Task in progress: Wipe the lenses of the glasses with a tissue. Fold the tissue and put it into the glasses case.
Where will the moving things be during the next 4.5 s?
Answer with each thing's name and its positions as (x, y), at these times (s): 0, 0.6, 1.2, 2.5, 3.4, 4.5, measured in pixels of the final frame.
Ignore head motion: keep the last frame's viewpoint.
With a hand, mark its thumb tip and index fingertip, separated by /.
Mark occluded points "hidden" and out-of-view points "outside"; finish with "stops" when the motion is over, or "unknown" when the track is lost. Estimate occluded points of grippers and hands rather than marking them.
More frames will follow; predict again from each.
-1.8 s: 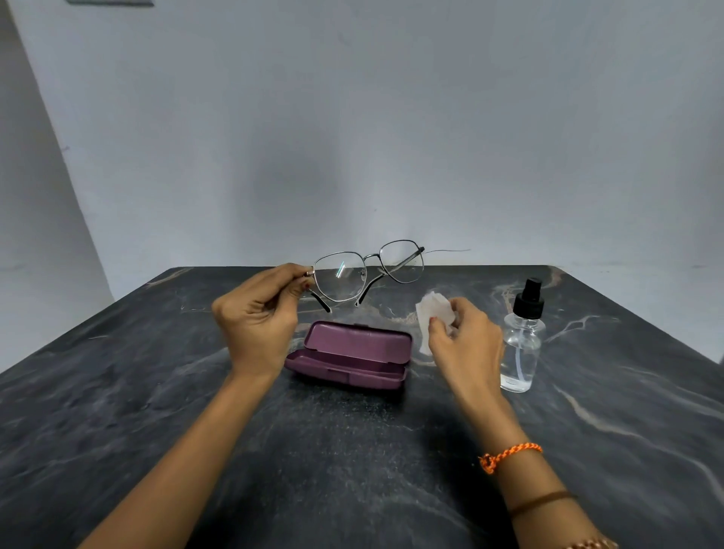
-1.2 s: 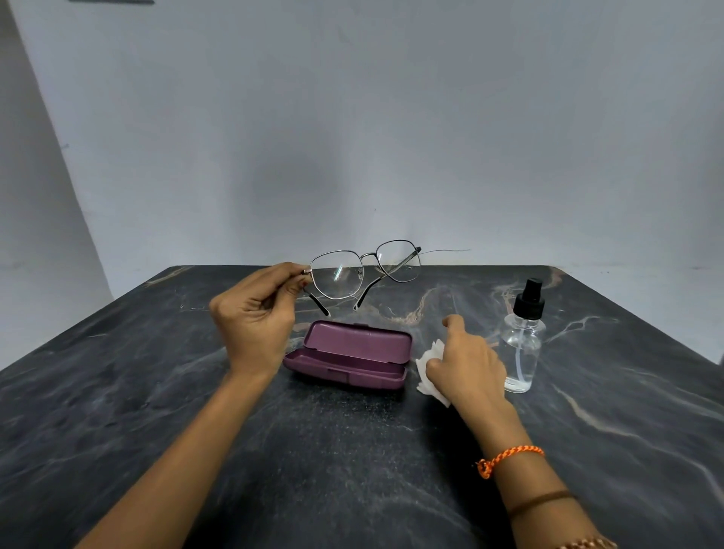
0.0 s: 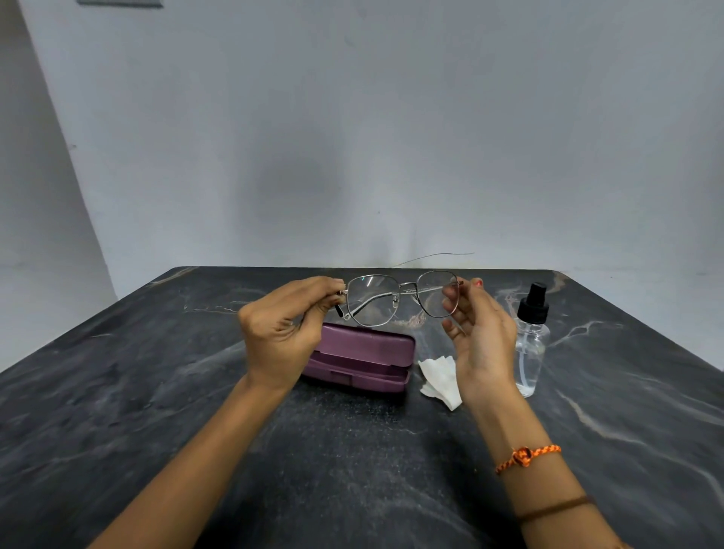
metal-framed glasses: (403, 297) (406, 300) (395, 294) (231, 343) (236, 382) (233, 395)
left hand: (335, 291)/(332, 271) (337, 291)/(332, 266) (337, 284)/(340, 266) (180, 323)/(191, 319) (203, 354)/(200, 349) (214, 333)/(216, 323)
right hand: (467, 278)/(452, 278) (462, 281)/(455, 288) (446, 288)/(443, 288) (306, 334)/(294, 339) (301, 372)/(289, 370) (293, 371)/(290, 353)

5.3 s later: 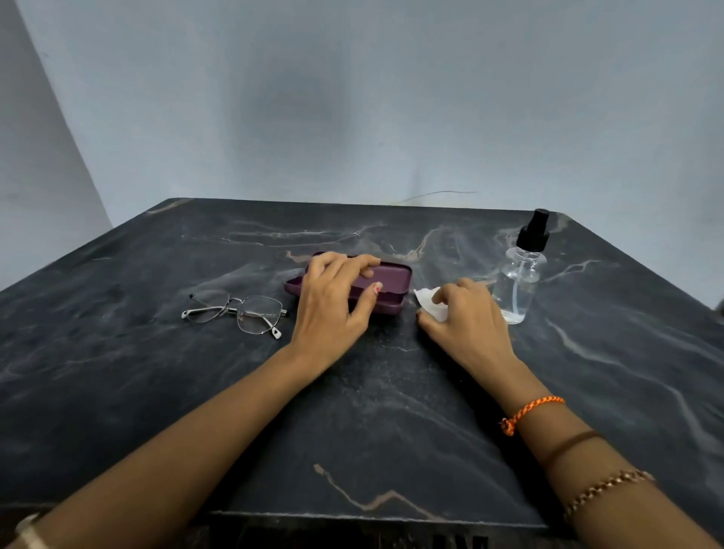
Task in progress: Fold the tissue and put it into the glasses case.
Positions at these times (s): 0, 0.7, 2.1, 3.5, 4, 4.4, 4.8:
white tissue: (431, 302) (423, 275) (378, 273) (355, 302) (359, 308) (371, 311) (371, 312)
left hand: (376, 280)/(372, 259) (379, 297)/(380, 278) (375, 292)/(369, 265) (313, 269)/(319, 254) (316, 282)/(323, 263) (332, 298)/(338, 274) (331, 303)/(339, 280)
right hand: (423, 304)/(438, 294) (437, 276)/(429, 283) (382, 260)/(366, 269) (389, 291)/(390, 301) (396, 297)/(401, 308) (413, 297)/(420, 306) (413, 297)/(419, 302)

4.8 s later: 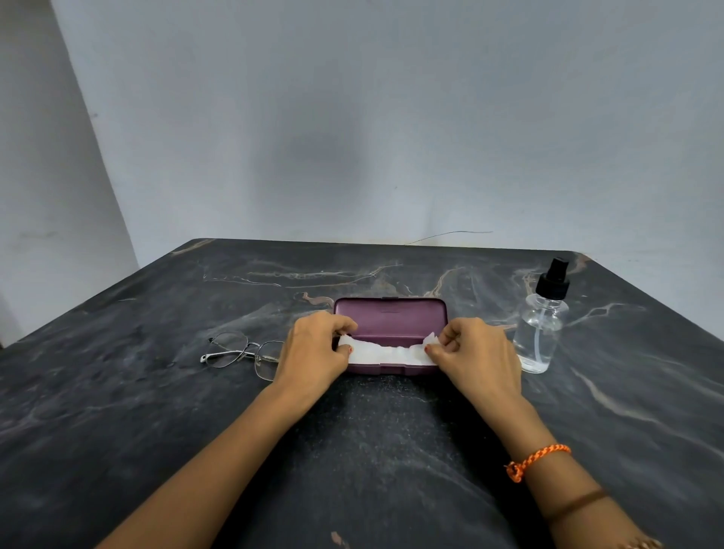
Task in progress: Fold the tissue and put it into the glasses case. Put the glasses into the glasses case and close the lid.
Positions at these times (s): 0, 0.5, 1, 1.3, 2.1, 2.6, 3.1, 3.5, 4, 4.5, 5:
metal-framed glasses: (251, 354) (251, 354) (251, 354) (251, 354) (251, 354) (251, 354) (251, 354) (245, 354) (250, 346) (293, 319) (376, 319)
left hand: (347, 344)/(355, 321) (351, 337)/(363, 334) (349, 335)/(357, 343) (349, 334)/(349, 347) (357, 320)/(352, 336) (247, 294)/(249, 290) (187, 308)/(193, 302) (215, 313)/(208, 343) (224, 308)/(225, 328) (251, 316)/(261, 296) (313, 312)/(321, 302)
right hand: (431, 340)/(437, 345) (428, 343)/(427, 341) (425, 335)/(428, 340) (424, 335)/(425, 342) (413, 324)/(416, 344) (358, 351)/(362, 318) (288, 372)/(310, 358) (296, 357)/(302, 353) (308, 355)/(313, 361) (360, 326)/(360, 331) (437, 316)/(434, 319)

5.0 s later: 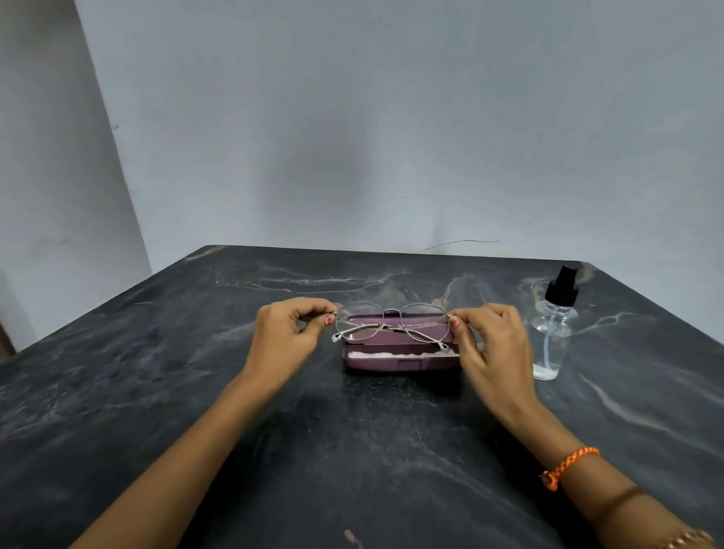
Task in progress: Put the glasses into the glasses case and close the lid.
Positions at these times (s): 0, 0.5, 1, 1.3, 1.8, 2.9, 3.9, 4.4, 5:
metal-framed glasses: (393, 323) (407, 326) (404, 343) (408, 346) (408, 349) (410, 353) stops
left hand: (329, 316)/(337, 306) (352, 328)/(359, 319) (347, 341)/(354, 335) (348, 346)/(356, 337) (348, 345)/(359, 337) (348, 345)/(360, 334) (348, 346)/(361, 335) (348, 347)/(354, 333) (345, 342)/(346, 327)
right hand: (451, 321)/(447, 325) (464, 321)/(453, 323) (458, 334)/(451, 334) (463, 337)/(453, 337) (464, 340)/(456, 334) (462, 344)/(455, 344) (423, 365)/(448, 308) (422, 386)/(453, 299) (420, 384)/(449, 297)

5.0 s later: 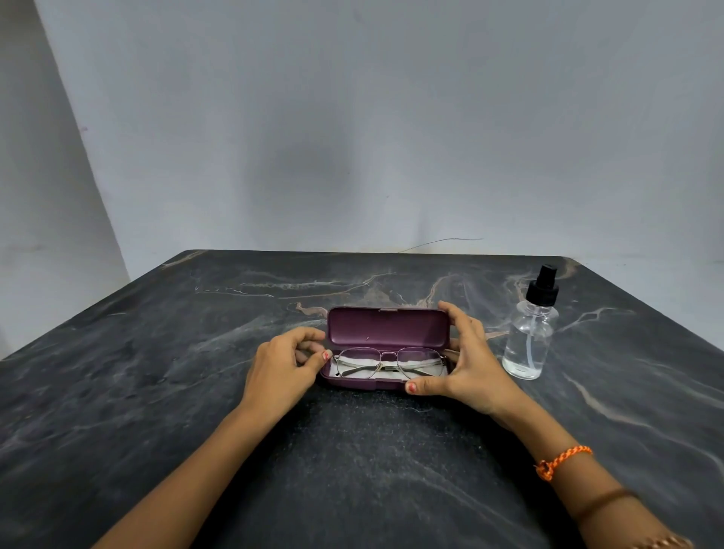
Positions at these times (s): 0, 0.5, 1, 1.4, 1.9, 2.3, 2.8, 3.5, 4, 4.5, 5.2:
purple glasses case: (388, 350) (389, 355) (387, 361) (386, 361) (387, 361) (385, 361) (382, 360) (381, 361) (378, 364) (376, 355) (375, 362)
left hand: (325, 349)/(326, 333) (324, 348)/(330, 330) (347, 341)/(345, 324) (372, 381)/(375, 330) (382, 386)/(376, 332) (378, 378)/(376, 328) (376, 376)/(376, 330) (372, 375)/(372, 328) (378, 381)/(373, 321) (354, 352)/(348, 318) (361, 353)/(345, 308)
right hand: (401, 391)/(429, 300) (405, 386)/(433, 332) (403, 383)/(408, 344) (398, 385)/(393, 334) (392, 386)/(388, 326) (388, 381)/(384, 322) (385, 381)/(384, 327) (383, 378)/(377, 324) (378, 386)/(380, 321) (400, 356)/(406, 340) (390, 365)/(403, 312)

